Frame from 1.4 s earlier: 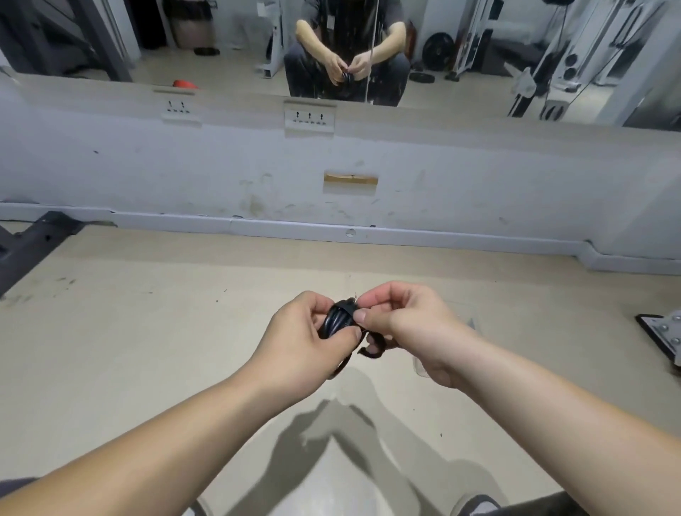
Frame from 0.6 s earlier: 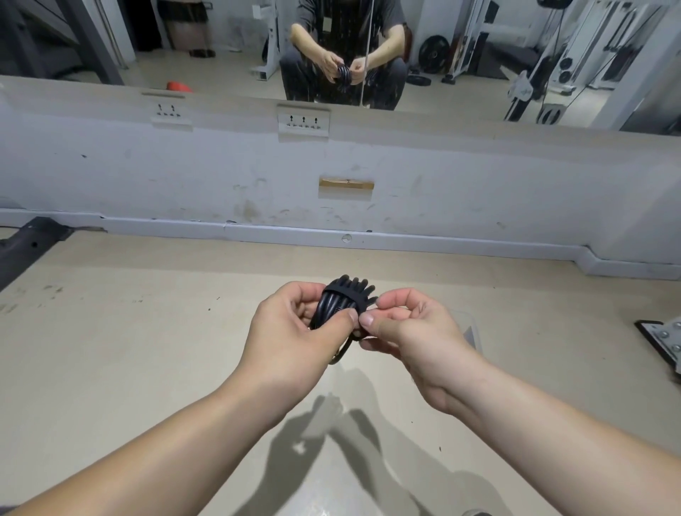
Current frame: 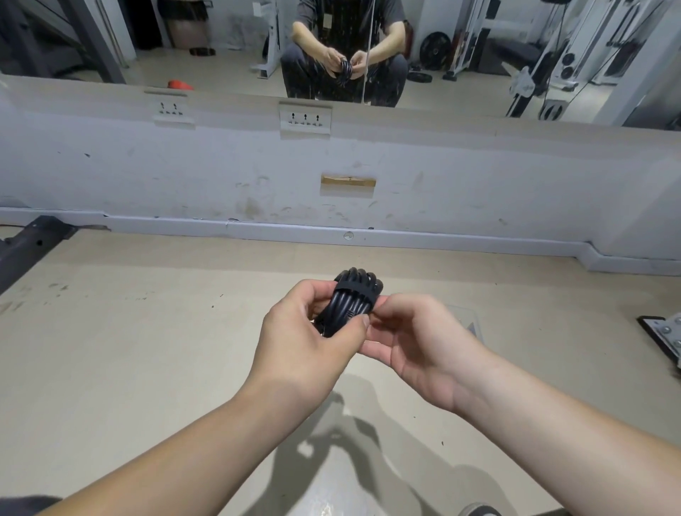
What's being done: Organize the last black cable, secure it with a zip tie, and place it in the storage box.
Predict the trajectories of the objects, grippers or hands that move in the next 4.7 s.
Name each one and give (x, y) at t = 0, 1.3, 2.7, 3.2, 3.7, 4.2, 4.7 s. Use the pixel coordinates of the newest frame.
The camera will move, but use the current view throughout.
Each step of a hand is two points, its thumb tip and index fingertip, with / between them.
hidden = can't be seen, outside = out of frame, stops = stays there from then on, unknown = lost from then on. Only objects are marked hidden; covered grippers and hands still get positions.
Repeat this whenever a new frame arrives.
coiled black cable with tie: (348, 301) (354, 310) (357, 317) (360, 320) (355, 319) (362, 310) (359, 309)
left hand: (362, 316)/(349, 290) (349, 298)/(342, 298) (342, 303)/(350, 315) (347, 303)/(354, 316) (354, 300)/(360, 317) (344, 311)/(360, 297) (337, 314)/(358, 294)
right hand: (370, 318)/(344, 309) (342, 311)/(361, 263) (372, 311)/(361, 277) (368, 313)/(359, 277) (363, 327)/(365, 281) (370, 325)/(383, 274) (357, 305)/(381, 263)

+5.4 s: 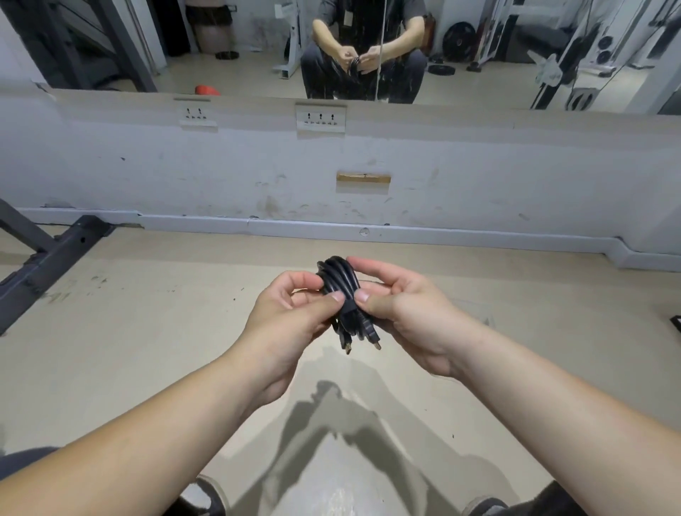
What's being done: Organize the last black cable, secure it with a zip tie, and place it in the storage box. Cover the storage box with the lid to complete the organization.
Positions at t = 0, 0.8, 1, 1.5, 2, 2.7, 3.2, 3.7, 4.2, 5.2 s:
coiled black cable with tie: (345, 300) (451, 320) (459, 318) (461, 333) (444, 319) (358, 347) (348, 373) (354, 359) stops
clear plastic storage box: (465, 334) (465, 334) (465, 334) (465, 334) (455, 315) (363, 353) (360, 357) (363, 360) (362, 360) (364, 366)
left hand: (348, 299)/(324, 288) (448, 309)/(444, 302) (436, 323)/(437, 320) (443, 338)/(434, 343) (423, 341)/(429, 341) (333, 386)/(337, 385) (332, 390)/(334, 390) (331, 388)/(331, 382) (330, 375)/(328, 372) (380, 361)/(389, 360)
right hand: (356, 299)/(347, 266) (462, 311)/(454, 314) (468, 306)/(463, 316) (467, 340)/(470, 352) (456, 328)/(451, 330) (360, 349)/(362, 352) (351, 378)/(357, 380) (352, 352)/(358, 360) (354, 338)/(361, 347) (421, 381)/(426, 384)

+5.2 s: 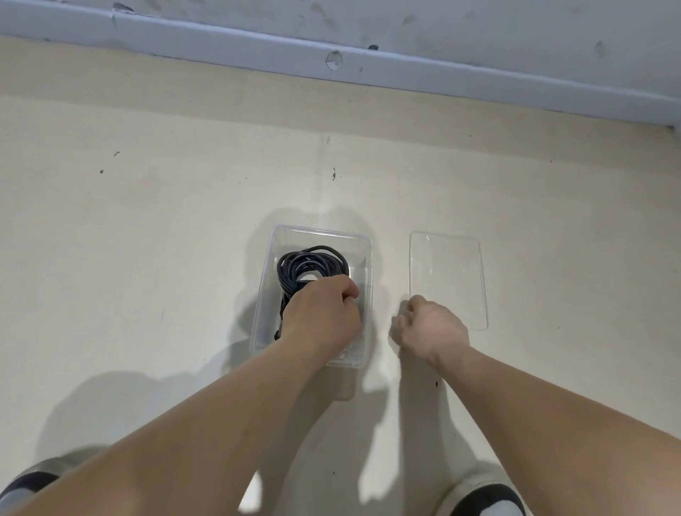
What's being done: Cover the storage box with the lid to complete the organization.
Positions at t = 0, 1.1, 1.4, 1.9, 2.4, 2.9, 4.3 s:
clear plastic storage box: (314, 296) (314, 296) (314, 296) (314, 296) (314, 296) (314, 296) (418, 246)
clear plastic lid: (448, 280) (360, 203) (317, 266) (313, 296) (318, 293) (316, 290) (419, 242)
left hand: (343, 296)/(358, 291) (324, 277)/(335, 273) (265, 316)/(247, 280) (256, 340)/(258, 322) (261, 339)/(265, 277) (283, 322)/(286, 232) (377, 286)/(391, 270)
right hand: (402, 315)/(409, 316) (382, 225)/(413, 237) (364, 312)/(379, 286) (363, 318)/(370, 301) (341, 326)/(353, 234) (327, 320)/(338, 230) (465, 290)/(450, 295)

